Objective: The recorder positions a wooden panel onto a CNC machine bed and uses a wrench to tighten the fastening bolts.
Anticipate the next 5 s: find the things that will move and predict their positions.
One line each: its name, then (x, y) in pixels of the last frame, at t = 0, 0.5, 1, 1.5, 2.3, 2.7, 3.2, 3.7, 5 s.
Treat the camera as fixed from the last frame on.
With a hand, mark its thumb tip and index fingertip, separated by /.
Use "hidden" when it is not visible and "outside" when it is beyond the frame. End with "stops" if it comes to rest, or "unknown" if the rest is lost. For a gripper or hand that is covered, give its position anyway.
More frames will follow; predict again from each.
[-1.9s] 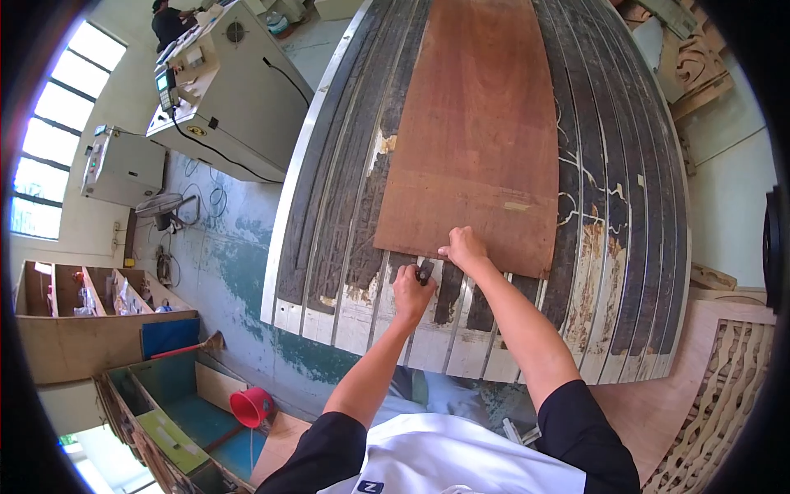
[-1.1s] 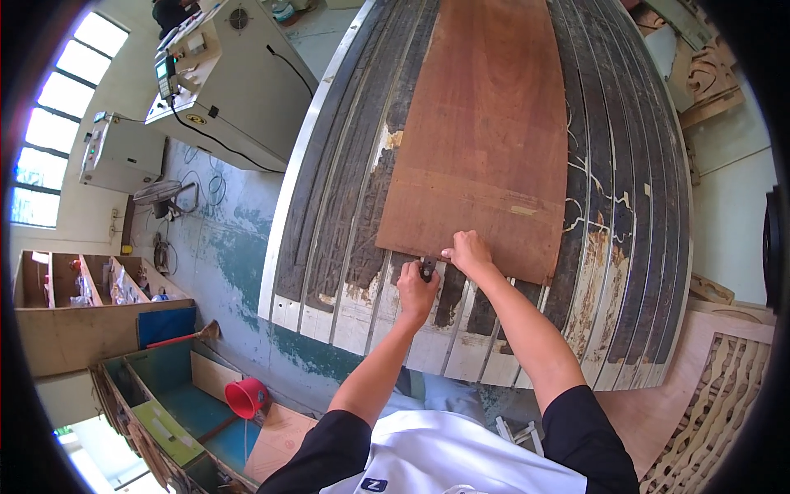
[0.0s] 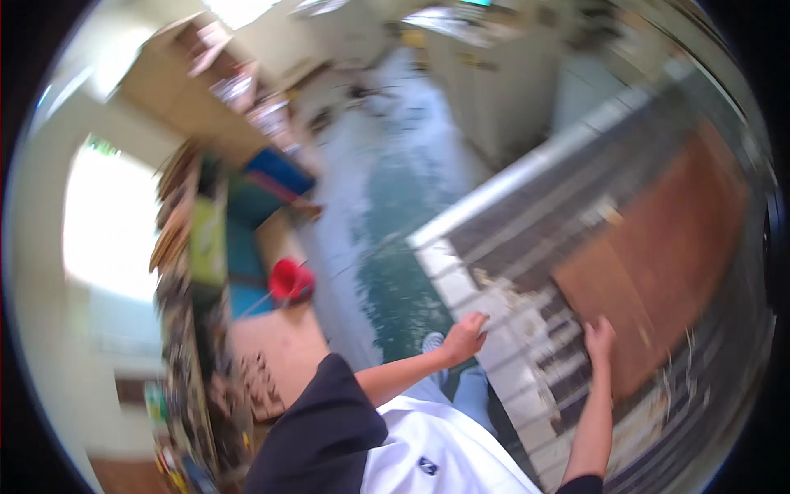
small silver wrench: hidden hidden hidden (172, 327) (205, 305) (234, 287) (422, 377) (489, 407) (530, 417)
dark metal hold-down clamp: hidden hidden hidden (175, 331) (214, 315) (248, 301) (422, 403) (490, 420) (532, 439)
left hand: (486, 332)/(487, 317) (259, 350)/(259, 355) (195, 367)/(195, 366) (177, 333)/(175, 336) (158, 327)/(160, 330) (234, 294)/(236, 293) (423, 389)/(416, 387) (472, 431)/(482, 419) (520, 440)/(529, 432)
right hand: (589, 323)/(596, 325) (597, 306)/(600, 306) (499, 314)/(505, 313) (476, 331)/(488, 326) (443, 368)/(447, 361) (310, 349)/(316, 338) (419, 414)/(413, 406) (488, 431)/(486, 428) (534, 452)/(537, 442)

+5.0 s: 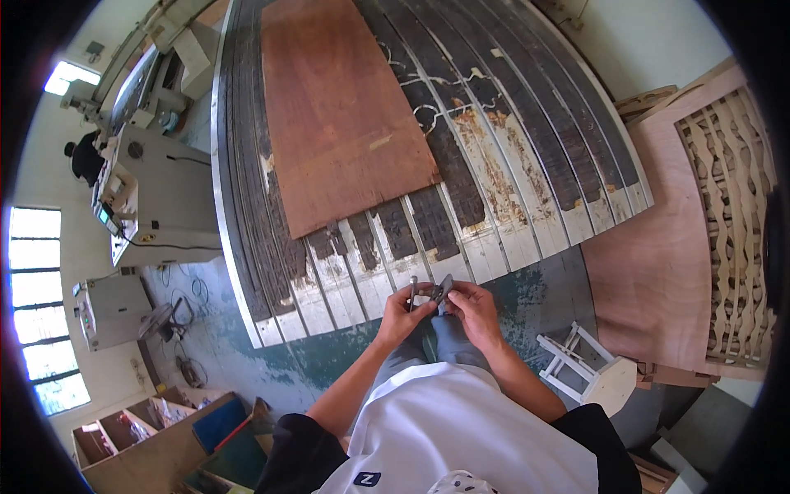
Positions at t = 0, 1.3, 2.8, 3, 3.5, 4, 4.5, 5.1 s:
small silver wrench: (412, 291) (372, 295) hidden hidden hidden hidden hidden hidden
dark metal hold-down clamp: (441, 291) (416, 308) (444, 295) (438, 275) (418, 229) (408, 209) stops
left hand: (436, 305)/(433, 293) (405, 314)/(403, 301) (431, 305)/(429, 296) (423, 280)/(425, 274) (402, 235)/(413, 222) (395, 222)/(390, 195) (413, 237)/(405, 198) (415, 236)/(404, 196)
right hand: (455, 292)/(449, 285) (432, 322)/(433, 299) (450, 298)/(448, 295) (444, 302)/(445, 301) (415, 238)/(422, 223) (411, 220)/(420, 212) (419, 223)/(418, 218) (423, 211)/(417, 210)

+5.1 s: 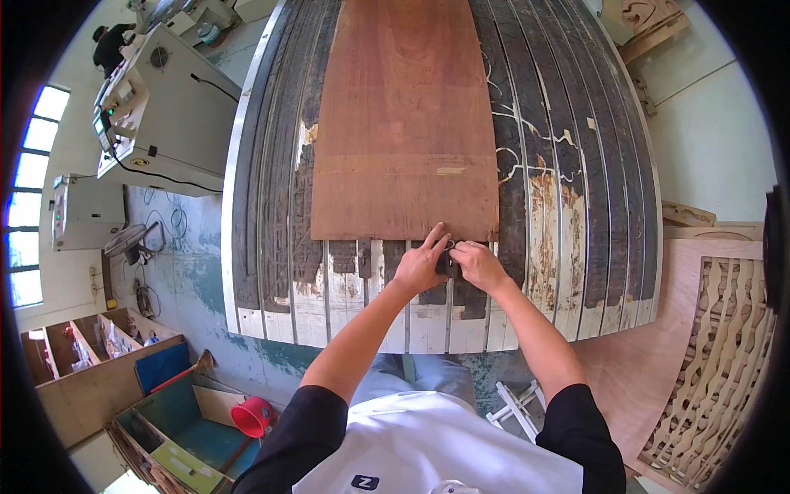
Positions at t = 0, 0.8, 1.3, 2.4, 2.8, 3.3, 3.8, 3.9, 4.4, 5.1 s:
small silver wrench: hidden (383, 304) (360, 309) (351, 302) (283, 356) (290, 376) (251, 375) (247, 371) (185, 362) (195, 395)
left hand: (443, 280)/(448, 235) (403, 316)/(386, 301) (375, 316)/(360, 307) (359, 306)/(358, 301) (288, 368)/(288, 368) outside outside outside outside outside
right hand: (462, 260)/(457, 257) (450, 247)/(461, 253) (455, 247)/(462, 253) (463, 238)/(469, 229) (302, 354)/(302, 357) (298, 379)/(304, 380) (260, 377)/(265, 378) (254, 377)/(258, 371) (193, 362)/(194, 360) (200, 396)/(201, 395)

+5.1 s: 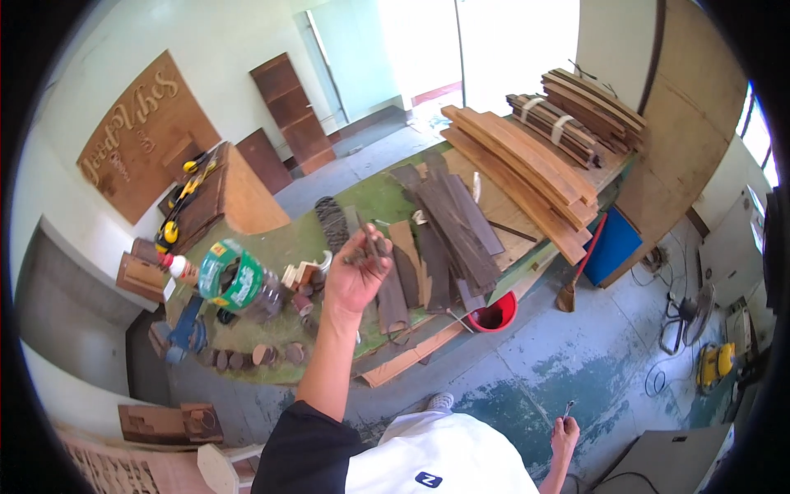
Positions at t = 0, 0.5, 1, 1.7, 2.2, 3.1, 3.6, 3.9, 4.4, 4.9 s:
small silver wrench: (568, 411) (570, 439) (587, 434) (607, 407) (621, 385) (716, 370) (735, 402) hidden hidden hidden
dark metal hold-down clamp: (370, 251) (485, 249) (440, 270) (328, 273) (557, 279) (743, 270) hidden hidden hidden hidden
dark metal hold-down clamp: (377, 251) (485, 256) (441, 269) hidden hidden (727, 276) (758, 338) hidden hidden hidden
left hand: (355, 233)/(366, 229) (471, 240)/(480, 240) (426, 251)/(436, 255) (342, 285)/(330, 281) unknown
right hand: (560, 419)/(558, 425) (562, 444)/(558, 449) (581, 436)/(579, 442) (602, 392)/(603, 397) (619, 386)/(617, 391) (716, 369)/(712, 374) (736, 398)/(732, 402) unknown

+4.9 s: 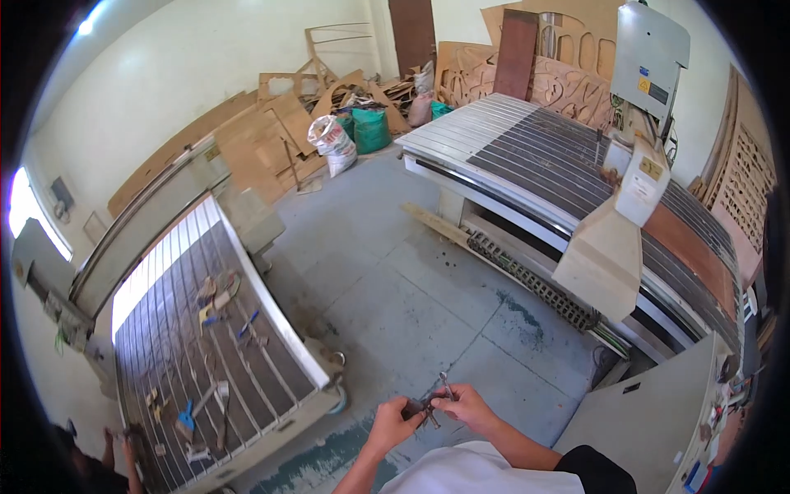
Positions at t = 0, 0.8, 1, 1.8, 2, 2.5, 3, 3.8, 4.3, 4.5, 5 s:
small silver wrench: (447, 385) (402, 184) (390, 166) (398, 128) (405, 123) (431, 121) (433, 111) (428, 102) (441, 100) (441, 105) (435, 132)
dark metal hold-down clamp: (411, 410) (318, 197) (310, 179) (344, 124) (349, 117) (414, 102) (468, 110) (479, 111) stops
dark metal hold-down clamp: (432, 400) (383, 196) (371, 175) (388, 128) (396, 122) (426, 118) (437, 110) (433, 102) (448, 103) (447, 103) (441, 129)
left hand: (423, 414)/(411, 412) (327, 219)/(321, 212) (315, 200)/(311, 196) (320, 147)/(318, 148) (350, 126)/(350, 126) (410, 110)/(414, 109) (466, 119)/(469, 120) (446, 106)/(453, 110) (443, 101)/(447, 103) (442, 101)/(443, 104) (436, 125)/(440, 126)
right hand: (434, 403)/(431, 400) (392, 191)/(393, 194) (382, 170)/(382, 172) (390, 127)/(390, 129) (399, 122)/(400, 124) (426, 118)/(426, 121) (434, 110)/(432, 111) (430, 101)/(429, 102) (443, 99)/(443, 101) (441, 103)/(442, 106) (439, 131)/(438, 129)

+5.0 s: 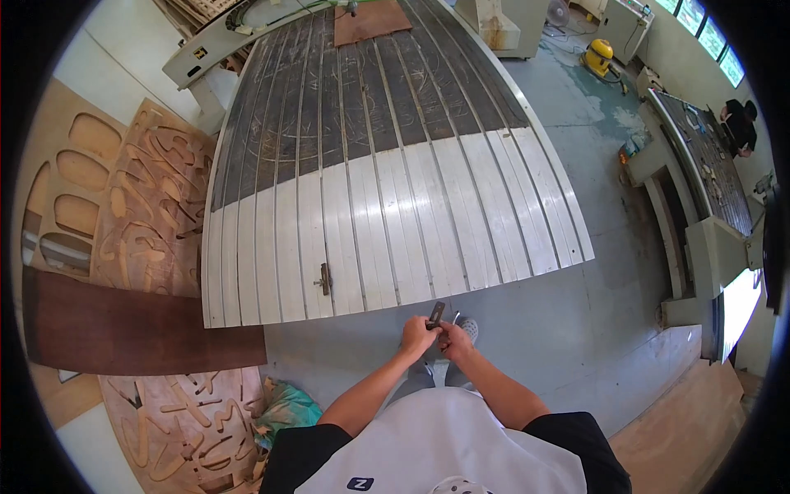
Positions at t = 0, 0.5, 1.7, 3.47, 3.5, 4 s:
small silver wrench: (454, 319) (447, 307) (556, 380) (537, 84) (523, 77) (428, 61)
dark metal hold-down clamp: (436, 316) (435, 302) (420, 262) (398, 270) (399, 269) (411, 281)
left hand: (440, 329)/(430, 326) (428, 313)/(425, 304) (420, 272)/(412, 271) (412, 267)/(408, 279) (413, 267)/(409, 278) (421, 276)/(424, 291)
right hand: (440, 320)/(440, 324) (432, 307)/(431, 308) (546, 378)/(541, 379) (541, 85)/(545, 86) (527, 80)/(531, 81) (429, 64)/(430, 63)

